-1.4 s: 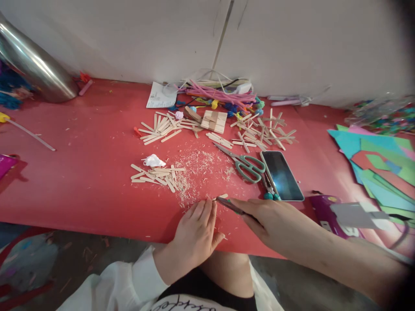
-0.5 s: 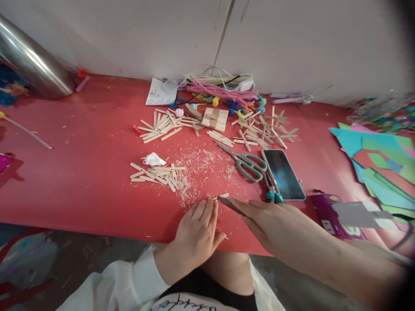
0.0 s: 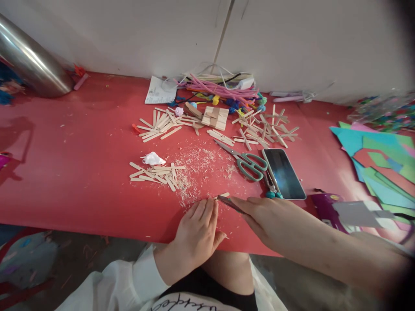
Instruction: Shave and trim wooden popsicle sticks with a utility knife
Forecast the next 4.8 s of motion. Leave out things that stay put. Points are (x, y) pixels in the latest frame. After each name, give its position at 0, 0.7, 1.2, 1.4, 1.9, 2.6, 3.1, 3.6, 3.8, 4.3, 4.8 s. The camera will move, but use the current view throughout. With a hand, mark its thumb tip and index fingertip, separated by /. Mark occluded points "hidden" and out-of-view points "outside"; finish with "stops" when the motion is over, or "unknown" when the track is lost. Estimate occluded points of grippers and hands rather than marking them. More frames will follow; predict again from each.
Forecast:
green and black utility knife: (236, 207) (239, 208) (238, 210) (238, 209) (249, 211) (248, 220) (260, 230) (254, 228) (252, 237) (250, 232) (245, 228)
wooden popsicle stick: (217, 197) (218, 197) (216, 198) (216, 198) (216, 200) (213, 199) (221, 205) (223, 218) (218, 213) (221, 205) (221, 205)
left hand: (221, 229)/(216, 202) (224, 231)/(216, 202) (223, 231)/(216, 202) (222, 231)/(216, 202) (223, 231)/(216, 204) (228, 232)/(218, 203) (218, 219)/(218, 212) (213, 222)/(216, 213) (218, 237)/(218, 213) (220, 241)/(215, 211) (225, 254)/(217, 212)
right hand: (249, 213)/(227, 198) (243, 208)/(224, 203) (245, 209)/(225, 200) (244, 208)/(225, 199) (247, 209)/(229, 212) (252, 224)/(232, 207) (262, 233)/(242, 209) (256, 232)/(236, 209) (259, 242)/(238, 218) (258, 240)/(237, 215) (254, 234)/(234, 213)

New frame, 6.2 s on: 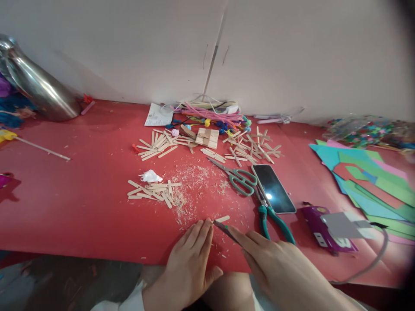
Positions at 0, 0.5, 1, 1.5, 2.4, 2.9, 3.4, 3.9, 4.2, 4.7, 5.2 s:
green and black utility knife: (232, 236) (232, 233) (226, 230) (219, 226) (223, 227) (222, 227) (227, 229) (227, 229) (226, 229) (219, 225) (221, 229)
left hand: (221, 269)/(213, 228) (221, 266)/(213, 227) (211, 269)/(214, 228) stops
right hand: (254, 253)/(227, 228) (255, 250)/(228, 226) (255, 255)/(227, 235) (250, 258)/(230, 246) (259, 255)/(226, 225) (254, 253)/(226, 234) (259, 253)/(228, 233) (257, 252)/(236, 247) (255, 251)/(228, 234) stops

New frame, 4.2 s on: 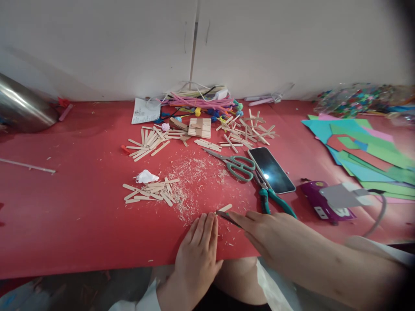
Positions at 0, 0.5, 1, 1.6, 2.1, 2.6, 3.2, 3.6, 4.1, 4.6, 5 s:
green and black utility knife: (230, 219) (222, 216) (225, 220) (229, 218) (236, 221) (243, 224) (236, 223) (227, 219) (237, 228) (239, 235) (256, 233)
wooden popsicle stick: (220, 211) (221, 211) (220, 211) (220, 211) (218, 217) stops
left hand: (222, 254)/(216, 219) (221, 256)/(216, 219) (220, 256)/(217, 218) (218, 256)/(217, 218) (233, 270)/(213, 216) (226, 276)/(229, 223) (220, 272)/(230, 225) (221, 270)/(229, 224) (219, 267)/(229, 225) (222, 264)/(226, 227) (218, 263)/(230, 226)
right hand: (260, 236)/(232, 223) (254, 235)/(233, 226) (255, 240)/(233, 225) (271, 237)/(232, 215) unknown

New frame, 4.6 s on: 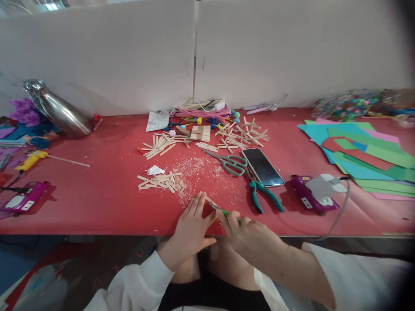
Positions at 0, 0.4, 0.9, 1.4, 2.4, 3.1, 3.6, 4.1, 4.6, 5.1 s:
green and black utility knife: (227, 213) (237, 209) (232, 212) (230, 211) (220, 210) (227, 209) (227, 209) (227, 210) (216, 200) (221, 212)
right hand: (239, 226)/(219, 212) (237, 207)/(221, 198) (235, 212)/(219, 202) (239, 215)/(221, 202) (242, 223)/(221, 209) (237, 214)/(220, 201) (236, 213)/(219, 202) (236, 214)/(220, 203) (240, 212)/(223, 208) (235, 225)/(219, 208)

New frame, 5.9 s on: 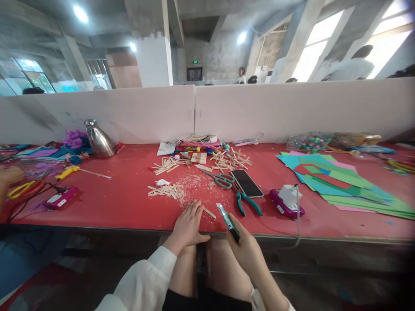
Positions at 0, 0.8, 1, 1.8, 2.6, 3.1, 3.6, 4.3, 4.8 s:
green and black utility knife: (229, 223) (223, 233) (225, 230) (231, 220) (225, 221) (220, 218) (226, 204) (212, 187) (219, 174)
wooden popsicle stick: (208, 212) (209, 208) (208, 209) (207, 207) (207, 213) (208, 214) (209, 215) (208, 213) (205, 193)
left hand: (207, 239)/(204, 206) (208, 240)/(205, 207) (207, 239)/(204, 207) (208, 244)/(204, 208) (203, 251)/(211, 214) (200, 242)/(210, 216) (201, 242)/(211, 216) (204, 251)/(210, 215) (199, 217)/(207, 194)
right hand: (230, 230)/(228, 214) (228, 238)/(219, 222) (229, 235)/(222, 221) (234, 224)/(229, 212) (229, 223)/(220, 214) (226, 219)/(213, 212) (229, 207)/(217, 201) (201, 192)/(201, 193) (206, 175)/(209, 181)

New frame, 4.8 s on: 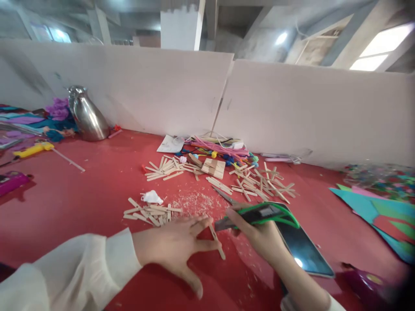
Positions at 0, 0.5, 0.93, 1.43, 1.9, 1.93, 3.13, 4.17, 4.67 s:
green and black utility knife: (256, 215) (257, 229) (256, 231) (256, 232) (253, 230) (253, 230) (252, 237) (248, 243) (262, 240)
right hand: (227, 208)/(229, 218) (225, 219)/(225, 229) unknown

